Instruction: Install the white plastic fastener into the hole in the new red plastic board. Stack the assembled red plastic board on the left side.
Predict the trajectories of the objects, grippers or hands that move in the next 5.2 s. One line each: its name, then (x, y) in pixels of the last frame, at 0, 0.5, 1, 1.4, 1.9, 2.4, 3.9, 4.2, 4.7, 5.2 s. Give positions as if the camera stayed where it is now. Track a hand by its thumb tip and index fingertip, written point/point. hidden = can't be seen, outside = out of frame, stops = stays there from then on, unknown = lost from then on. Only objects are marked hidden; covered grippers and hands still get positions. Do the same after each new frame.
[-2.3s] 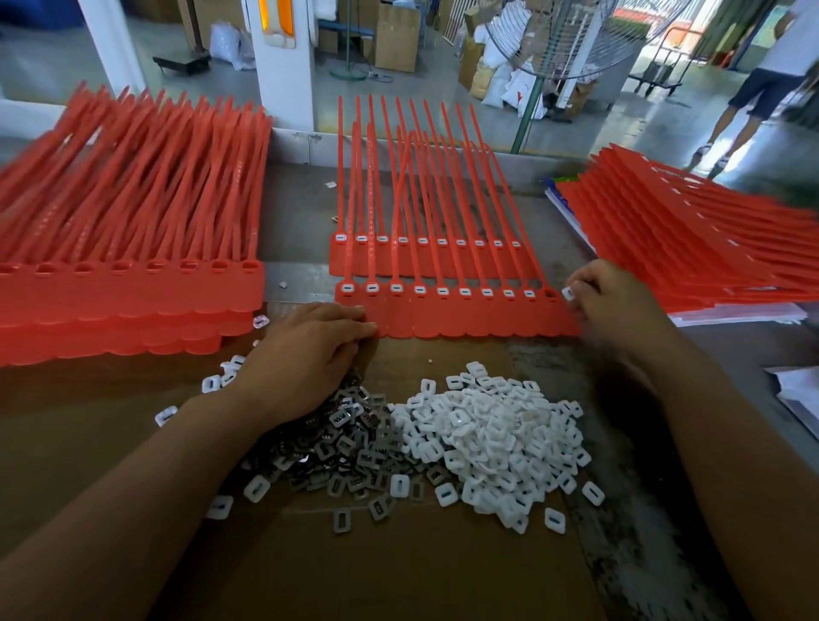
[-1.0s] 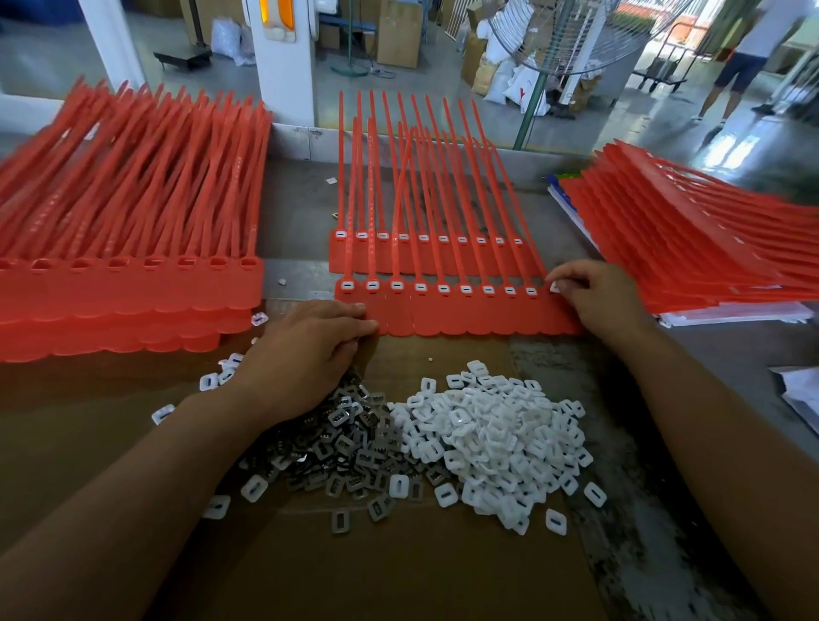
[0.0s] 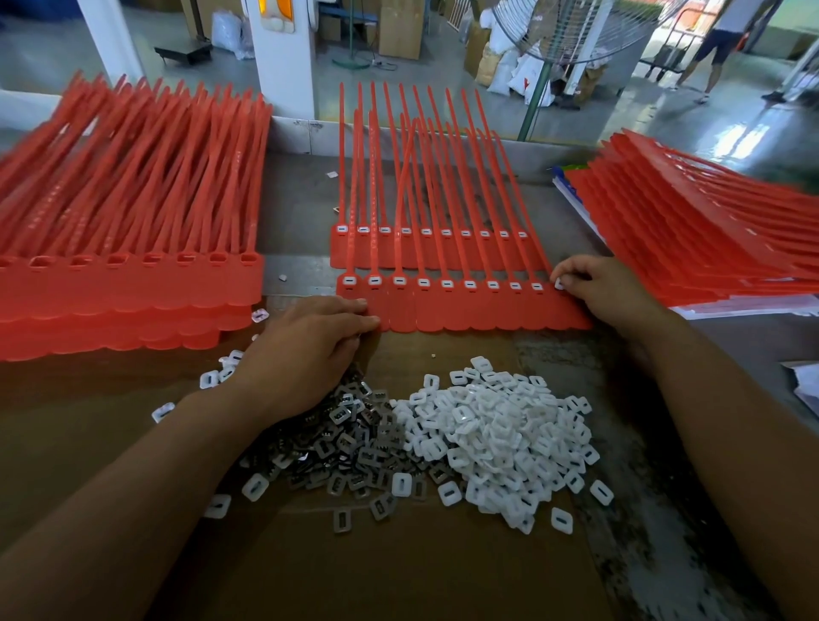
white plastic fastener: (561, 283) (557, 283) (558, 282) (557, 281) (565, 272) (569, 235) (522, 234) stops
red plastic seal board with white fasteners: (449, 255) (449, 255) (449, 255) (449, 255) (451, 249) (452, 227) (422, 204) stops
red plastic seal board: (134, 228) (134, 228) (134, 228) (134, 228) (134, 228) (134, 228) (134, 228) (134, 228) (109, 224) (119, 223)
left hand: (356, 329)/(379, 306) (355, 327)/(378, 306) (355, 327)/(378, 306) (356, 327)/(379, 307) (356, 328)/(379, 306) (360, 326)/(377, 285) (374, 329)/(379, 312) (363, 310)/(358, 316) (367, 328)/(359, 325) (337, 316)/(337, 334)
right hand: (556, 278)/(547, 283) (552, 285)/(546, 268) (554, 284)/(546, 266) (550, 280)/(557, 273) (552, 295)/(561, 291) (552, 273)/(552, 250) (512, 252)/(510, 247) (386, 271)/(383, 278) (230, 269)/(260, 282) (245, 229)/(242, 213)

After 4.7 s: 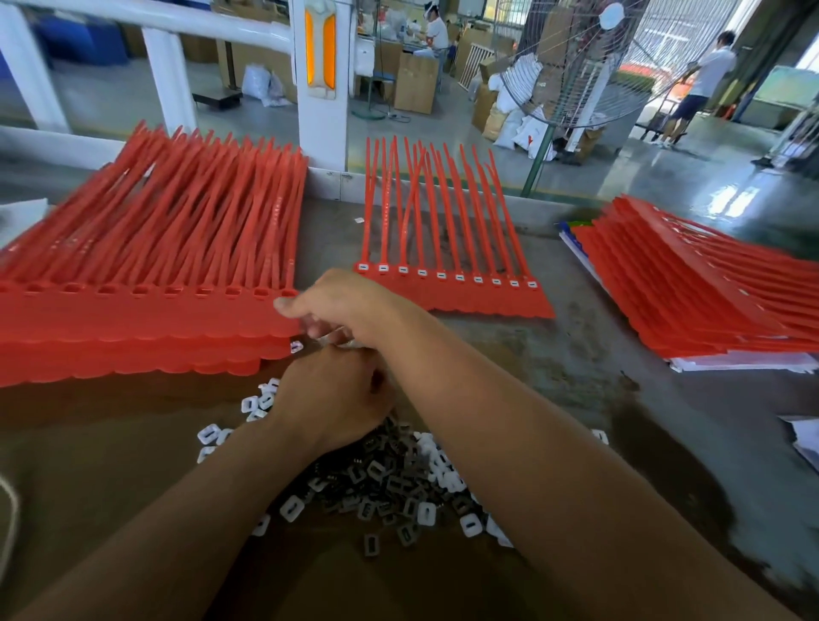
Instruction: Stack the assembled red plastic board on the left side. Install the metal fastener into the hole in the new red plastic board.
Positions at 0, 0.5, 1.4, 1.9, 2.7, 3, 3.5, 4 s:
red plastic seal board: (164, 260) (172, 259) (445, 253) (443, 283) (449, 289) (446, 288) (446, 288) (457, 287)
left hand: (393, 366)/(384, 363) (366, 354)/(364, 370) (344, 308)/(359, 266) (345, 335)/(349, 295) (374, 346)/(359, 318) (364, 343)/(342, 322) (351, 343)/(355, 326) (343, 356)/(364, 340)
right hand: (273, 307)/(299, 320) (290, 272)/(287, 258) (534, 324)/(531, 309) (536, 325)/(554, 311) (549, 339)/(558, 325) (547, 339)/(557, 324) (547, 338)/(555, 325) (402, 375)/(386, 366)

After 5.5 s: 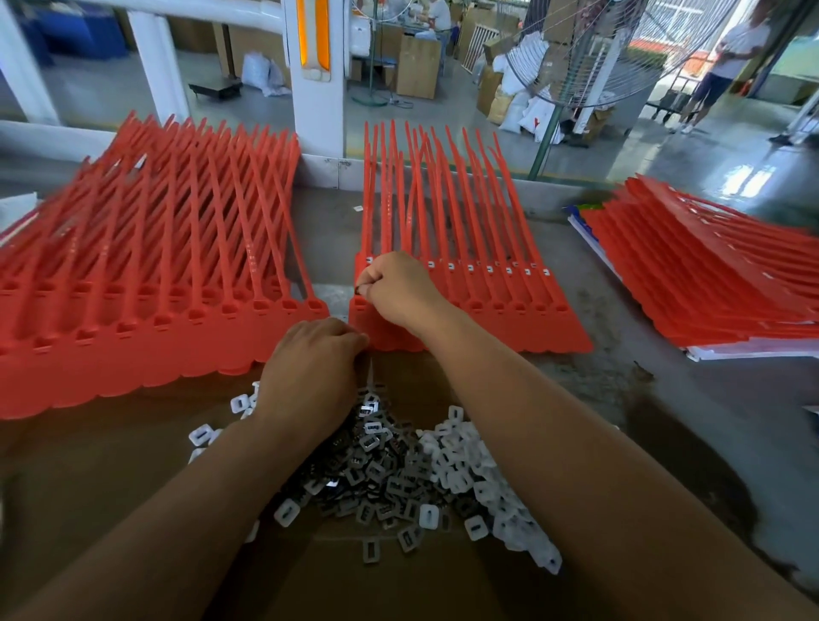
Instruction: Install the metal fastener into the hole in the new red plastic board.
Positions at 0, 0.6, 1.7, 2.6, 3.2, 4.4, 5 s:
small metal fastener: hidden hidden hidden (376, 379) (399, 331) (387, 304) (387, 304)
right hand: (368, 280)/(363, 293) (367, 288)/(368, 288) (375, 292)/(360, 294) (377, 380)/(374, 371) (394, 331)/(384, 325) (401, 298)/(380, 292) (403, 310)/(383, 302)

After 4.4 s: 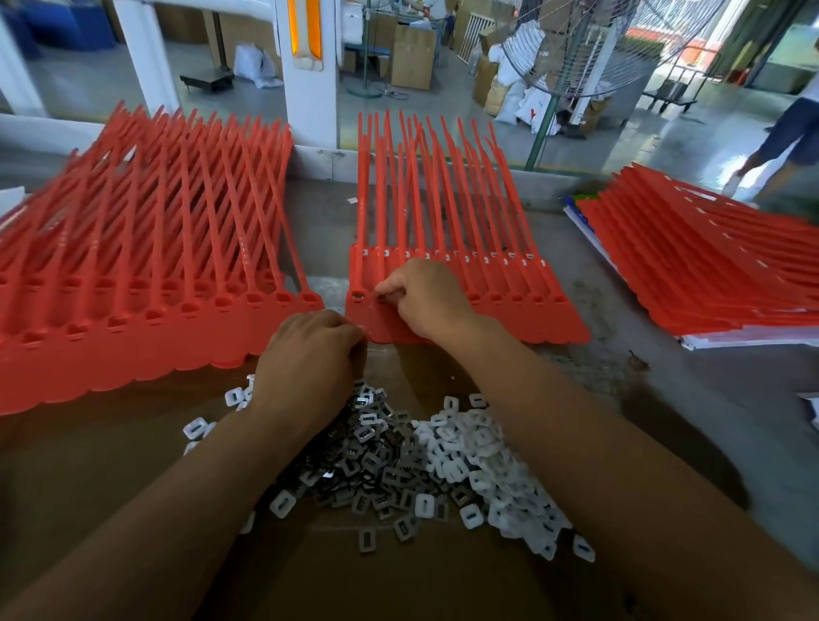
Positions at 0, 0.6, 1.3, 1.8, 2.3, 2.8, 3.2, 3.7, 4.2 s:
small metal fastener: hidden hidden (358, 391) (385, 376) (396, 366) (422, 294) (405, 293) stops
right hand: (395, 291)/(374, 285) (397, 303)/(377, 295) (355, 391)/(353, 375) (381, 372)/(376, 379) (401, 368)/(377, 363) (432, 285)/(420, 299) (417, 284)/(416, 294) (419, 292)/(417, 305) (416, 287)/(408, 295)

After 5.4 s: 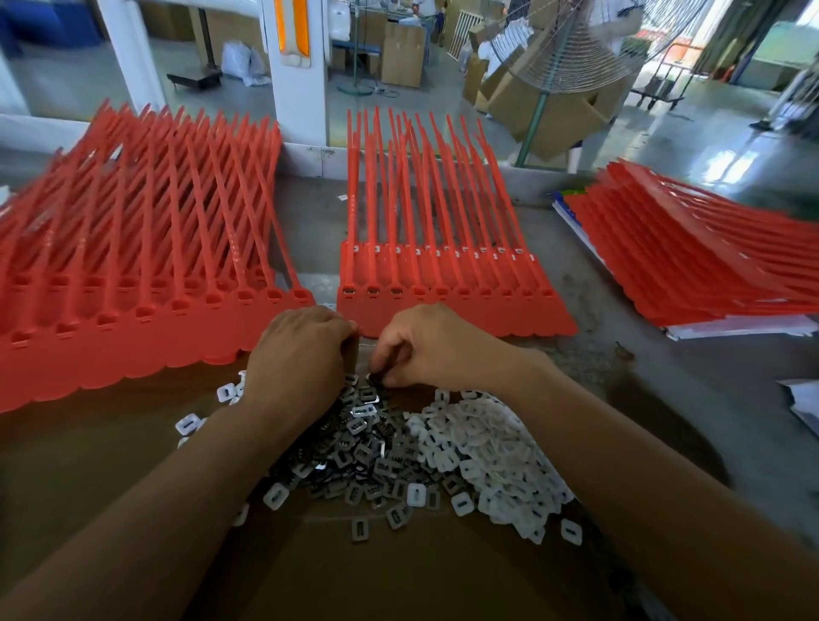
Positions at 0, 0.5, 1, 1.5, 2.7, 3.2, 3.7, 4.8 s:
small metal fastener: (375, 378) (395, 334) (419, 288) stops
small metal fastener: hidden hidden hidden hidden hidden hidden (373, 377) (394, 361)
right hand: (380, 381)/(362, 368) (395, 330)/(387, 331) (423, 278)/(413, 285) (421, 287)/(412, 292) (427, 287)/(415, 287) (371, 365)/(362, 357) (374, 370)/(372, 367) (384, 360)/(392, 359)

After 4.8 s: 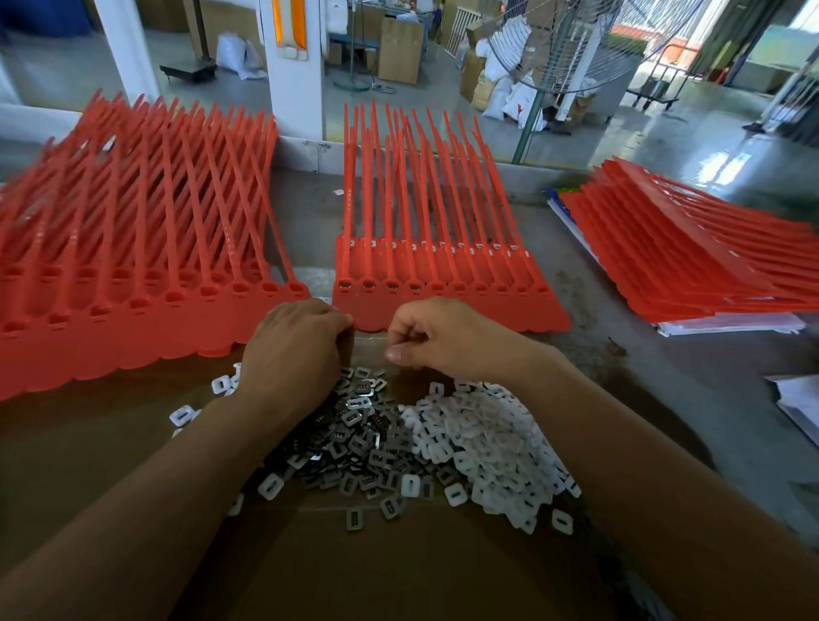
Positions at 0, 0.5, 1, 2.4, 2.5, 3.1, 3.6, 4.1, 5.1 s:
small metal fastener: (388, 355) (394, 365) (430, 304) (438, 287) stops
small metal fastener: hidden hidden hidden (413, 378) (413, 378) (413, 378) (410, 379) (417, 367) (459, 287)
right hand: (378, 354)/(386, 353) (390, 369)/(382, 363) (429, 302)/(418, 298) (437, 284)/(432, 283) (439, 289)/(433, 285) (407, 373)/(395, 364) (406, 384)/(404, 379) (412, 367)/(420, 363) (462, 283)/(448, 284)

